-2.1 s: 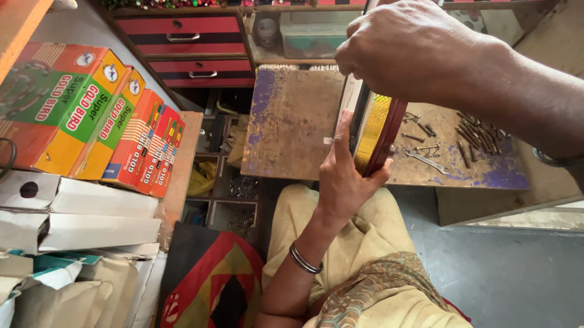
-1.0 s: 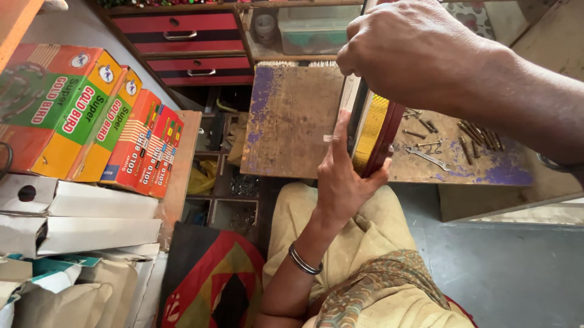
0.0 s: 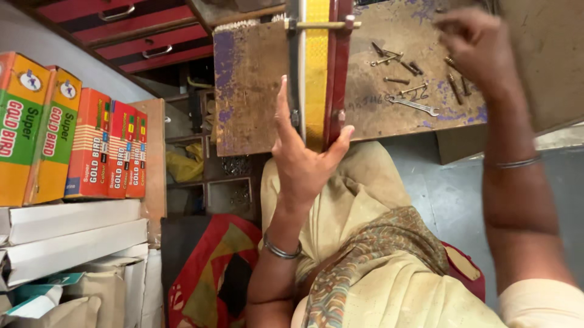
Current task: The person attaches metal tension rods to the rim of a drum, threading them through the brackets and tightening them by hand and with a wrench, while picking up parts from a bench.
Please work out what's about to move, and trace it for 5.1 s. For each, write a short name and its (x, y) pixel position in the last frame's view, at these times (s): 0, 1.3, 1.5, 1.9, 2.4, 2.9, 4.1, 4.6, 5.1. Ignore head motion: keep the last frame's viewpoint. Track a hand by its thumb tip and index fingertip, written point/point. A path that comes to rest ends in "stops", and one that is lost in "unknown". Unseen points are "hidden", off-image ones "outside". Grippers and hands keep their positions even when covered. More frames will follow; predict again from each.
red and gold drum: (317, 64) (301, 17) (300, 30) (304, 43) (313, 46) (311, 50) (322, 65) (328, 61) (325, 68)
brass tension rod: (321, 25) (303, 52) (305, 49) (304, 32) (311, 39) (315, 41) (333, 28) (336, 29) (334, 42)
small silver nut: hidden hidden hidden (381, 38) (348, 34) (347, 37) (369, 17) (373, 17) (364, 32)
left hand: (351, 131)/(280, 83) (329, 53)/outside (329, 51)/outside (359, 79)/outside (348, 82)/(264, 24) (346, 84)/(263, 30) (369, 88)/(276, 34) (374, 91)/(276, 43) (365, 99)/(278, 51)
right hand: (443, 38)/(438, 26) (367, 74)/(364, 69) (360, 68)/(358, 61) (387, 40)/(387, 24) (356, 38)/(357, 22) (355, 40)/(356, 32) (384, 5)/(382, 49) (378, 17)/(390, 48) (379, 16)/(375, 52)

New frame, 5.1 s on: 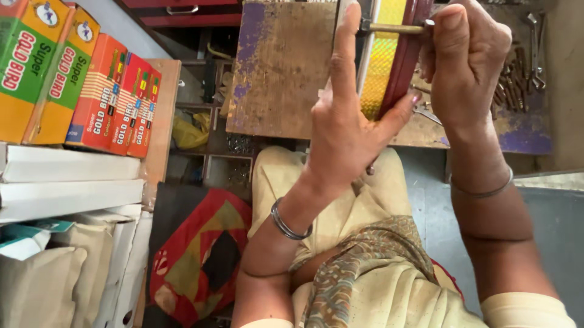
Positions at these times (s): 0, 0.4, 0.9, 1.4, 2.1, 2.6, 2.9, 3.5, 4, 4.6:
red and gold drum: (383, 55) (381, 86) (362, 92) (357, 95) (348, 86) (343, 77) (347, 72) (347, 74) (332, 88) (305, 66)
brass tension rod: (397, 28) (400, 76) (367, 112) (363, 114) (349, 121) (344, 118) (349, 118) (348, 114) (331, 50) outside
small silver nut: (430, 25) (441, 72) (412, 113) (403, 109) (390, 117) (387, 117) (396, 115) (393, 109) (379, 43) (363, 5)
left hand: (415, 97)/(338, 25) (423, 155)/(329, 76) (396, 179)/(305, 108) (390, 178)/(299, 111) (380, 184)/(283, 109) (377, 179)/(281, 102) (379, 180)/(286, 106) (381, 178)/(282, 104) (374, 126)/(276, 53) (340, 136)/(283, 85)
right hand: (454, 9)/(433, 49) (473, 71)/(441, 85) (434, 126)/(427, 108) (405, 112)/(418, 119) (394, 122)/(413, 105) (404, 123)/(431, 101) (397, 122)/(459, 91) (398, 113)/(456, 94) (404, 127)/(423, 90) (366, 154)/(365, 126)

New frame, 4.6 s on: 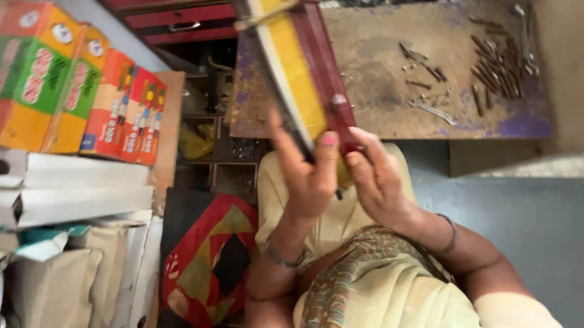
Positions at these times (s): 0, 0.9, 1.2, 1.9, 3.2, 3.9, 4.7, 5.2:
red and gold drum: (299, 77) (315, 81) (316, 76) (319, 68) (364, 82) (351, 89) (353, 84) (360, 82)
brass tension rod: (269, 14) outside (285, 4) (287, 13) hidden outside outside outside
small silver nut: (342, 24) outside outside (329, 2) hidden outside outside outside
brass tension rod: (412, 65) (412, 65) (412, 65) (426, 66) hidden hidden hidden hidden
small silver nut: hidden hidden hidden hidden hidden hidden (409, 119) (416, 109)
left hand: (331, 136)/(280, 95) (324, 134)/(274, 92) (326, 142)/(277, 98) (328, 147)/(279, 101) (377, 126)/(376, 87) (351, 124)/(341, 104) (346, 132)/(339, 124) (354, 125)/(337, 107)
right hand: (359, 155)/(357, 129) (455, 105)/(454, 101) (446, 91)/(447, 86) (417, 96)/(413, 89) (397, 127)/(390, 116) (367, 118)/(399, 104) (411, 133)/(415, 103) (413, 112)/(428, 103)

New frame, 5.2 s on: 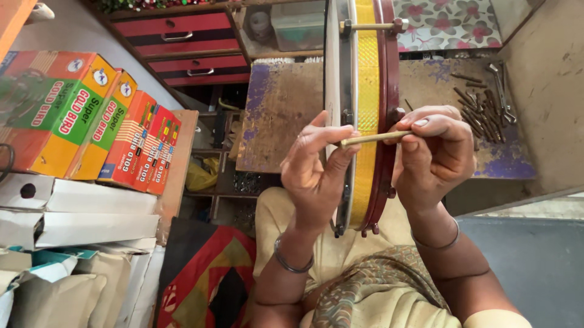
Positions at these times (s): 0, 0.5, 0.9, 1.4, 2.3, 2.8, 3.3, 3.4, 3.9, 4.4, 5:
brass tension rod: (374, 138) (343, 149) (312, 130) (309, 125) (357, 120) (359, 122) (369, 123) (371, 123) (367, 123) (355, 123) (354, 124)
small silver nut: (412, 133) hidden hidden hidden hidden hidden (415, 127) (414, 127) (410, 124) (422, 114) (392, 125)
left hand: (358, 145)/(343, 130) (312, 139)/(312, 141) (294, 135)/(289, 127) (297, 136)/(286, 127) (338, 125)/(329, 99) (346, 133)/(322, 95) (361, 134)/(368, 110) (358, 132)/(369, 111) (354, 138)/(338, 80) (382, 163)/(302, 89) (381, 165)/(315, 115)
right hand: (410, 136)/(422, 128) (419, 137)/(422, 131) (426, 135)/(429, 129) (438, 131)/(449, 127) (423, 130)/(429, 131) (415, 134)/(424, 130) (419, 135)/(440, 126) (418, 134)/(441, 123) (412, 134)/(436, 120) (429, 121)/(441, 112) (392, 133)/(401, 117)

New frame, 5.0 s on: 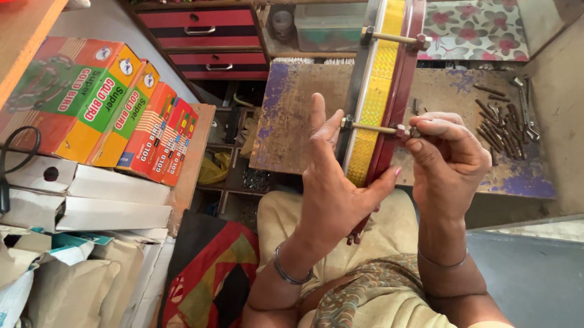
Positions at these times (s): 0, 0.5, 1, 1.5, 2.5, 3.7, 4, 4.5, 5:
red and gold drum: (376, 114) (375, 113) (377, 114) (378, 114) (375, 111) (367, 128) (366, 134) (363, 132) (363, 129)
brass tension rod: (392, 37) (395, 38) (397, 41) (395, 40) (390, 38) (379, 54) (378, 61) (376, 59) (373, 59)
small silver nut: (428, 42) (428, 42) (431, 47) (429, 46) (425, 43) (414, 57) (413, 64) (410, 61) (408, 61)
brass tension rod: (374, 128) (375, 130) (378, 131) (379, 127) (376, 127) (371, 141) (370, 148) (369, 144) (364, 146)
small silver nut: (412, 132) (412, 135) (415, 134) (415, 133) (410, 131) (400, 140) (398, 145) (396, 140) (391, 142)
left hand: (399, 171)/(337, 118) (399, 170)/(335, 118) (400, 173)/(339, 119) (399, 168)/(338, 118) (396, 167)/(338, 114) (393, 178)/(336, 130) (394, 185)/(336, 140) (391, 183)/(335, 137) (390, 183)/(332, 138)
right hand: (411, 140)/(422, 124) (406, 142)/(420, 135) (413, 133)/(416, 131) (420, 138)/(428, 135) (411, 139)/(443, 127) (397, 141)/(408, 132) (402, 143)/(403, 146) (401, 138)/(403, 156) (401, 137)/(399, 155)

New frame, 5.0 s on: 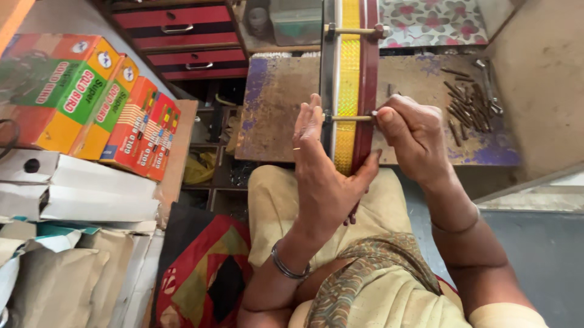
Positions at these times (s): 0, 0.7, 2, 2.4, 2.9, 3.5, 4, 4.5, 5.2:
red and gold drum: (349, 100) (360, 93) (359, 99) (347, 94) (340, 79) (347, 81) (355, 80) (361, 94) (350, 101)
brass tension rod: (354, 31) (371, 30) hidden hidden hidden outside outside hidden hidden
small silver nut: (386, 31) (403, 30) hidden hidden hidden outside outside hidden hidden
brass tension rod: (350, 118) (362, 120) (365, 69) (352, 15) (344, 24) (353, 42) (363, 22) (372, 21) hidden
small silver nut: (375, 114) (388, 118) (397, 69) (389, 51) (377, 23) (388, 41) (396, 23) (405, 22) hidden
brass tension rod: hidden (404, 99) (404, 99) (404, 99) (404, 99) (412, 106) (424, 83) (460, 14) hidden
left hand: (376, 152)/(319, 109) (382, 154)/(329, 107) (342, 186)/(324, 151) (365, 150)/(321, 92) (333, 147)/(305, 105) (335, 161)/(312, 121) (343, 145)/(327, 110) (354, 137)/(340, 104) (361, 130)/(341, 93)
right hand: (384, 107)/(383, 127) (398, 109)/(397, 138) (350, 210)/(349, 195) (356, 205)/(356, 197) (401, 160)/(401, 154) (414, 113)/(418, 112) (461, 63)/(463, 61) outside (298, 83)/(296, 72)

